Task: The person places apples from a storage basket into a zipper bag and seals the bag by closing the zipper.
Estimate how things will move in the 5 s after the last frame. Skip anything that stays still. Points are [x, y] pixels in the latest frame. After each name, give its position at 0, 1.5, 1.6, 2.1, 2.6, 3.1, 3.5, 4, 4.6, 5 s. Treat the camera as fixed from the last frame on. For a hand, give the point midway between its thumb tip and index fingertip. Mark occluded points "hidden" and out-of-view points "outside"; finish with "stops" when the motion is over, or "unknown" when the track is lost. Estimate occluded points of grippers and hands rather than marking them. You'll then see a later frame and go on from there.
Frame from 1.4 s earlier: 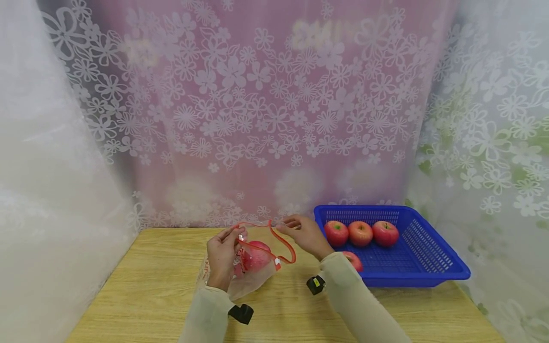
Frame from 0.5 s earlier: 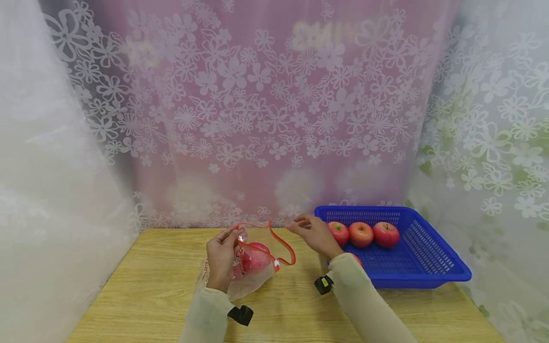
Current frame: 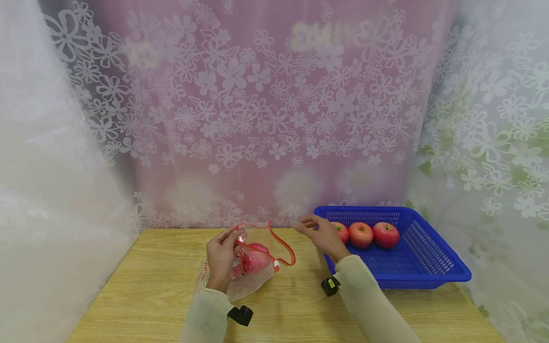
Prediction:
right hand: [301, 223] [343, 235] [345, 239] [350, 246] [350, 252] [345, 258] [344, 258] [343, 257] [342, 254] [344, 251]

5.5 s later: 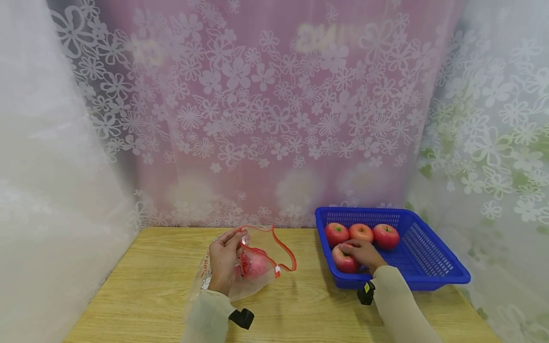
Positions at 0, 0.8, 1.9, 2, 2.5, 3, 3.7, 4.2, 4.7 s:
red apple: [346, 259] [345, 253] [340, 240] [337, 238] [314, 239] [292, 243] [280, 247] [278, 248] [259, 274]
right hand: [346, 246] [349, 237] [346, 223] [342, 222] [317, 222] [295, 228] [280, 231] [280, 233] [286, 231]

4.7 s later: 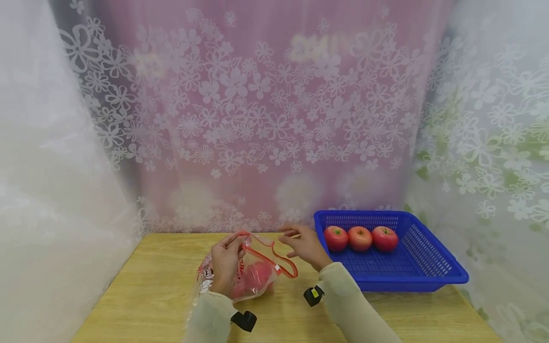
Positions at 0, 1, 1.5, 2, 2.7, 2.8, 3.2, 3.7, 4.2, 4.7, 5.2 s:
red apple: [258, 275] [243, 279] stops
right hand: [284, 233] [293, 233] [300, 231] [307, 228] [322, 221] [325, 220] [339, 217] [354, 216] [368, 216] [382, 218] [390, 221]

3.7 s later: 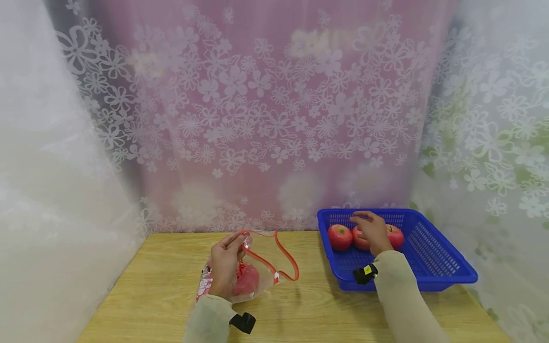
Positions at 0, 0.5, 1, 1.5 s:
right hand: [358, 215] [372, 214] [387, 217] [395, 219]

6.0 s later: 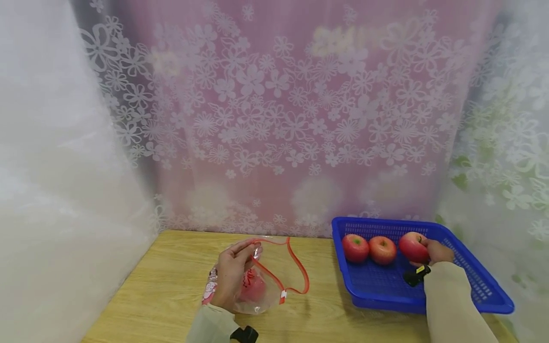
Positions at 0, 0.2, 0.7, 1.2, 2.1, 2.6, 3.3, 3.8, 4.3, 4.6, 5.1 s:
red apple: [414, 248] [414, 244] [413, 241] [408, 238] [392, 243] [386, 250] [379, 257] [376, 261] [370, 260] [363, 260] [349, 258]
right hand: [430, 242] [428, 238] [423, 234] [419, 229] [404, 232] [398, 240] [392, 245] [390, 248] [383, 245] [375, 244] [359, 243]

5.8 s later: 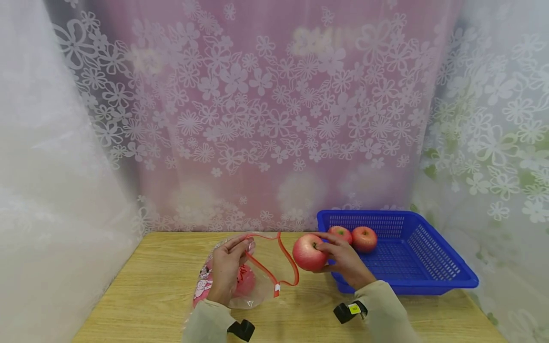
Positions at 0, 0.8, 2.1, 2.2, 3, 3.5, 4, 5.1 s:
red apple: [311, 252] [288, 260] [265, 265] [264, 278] [261, 282] stops
right hand: [319, 239] [295, 246] [287, 243] [288, 244] [294, 250] [293, 261] [292, 270] [293, 281]

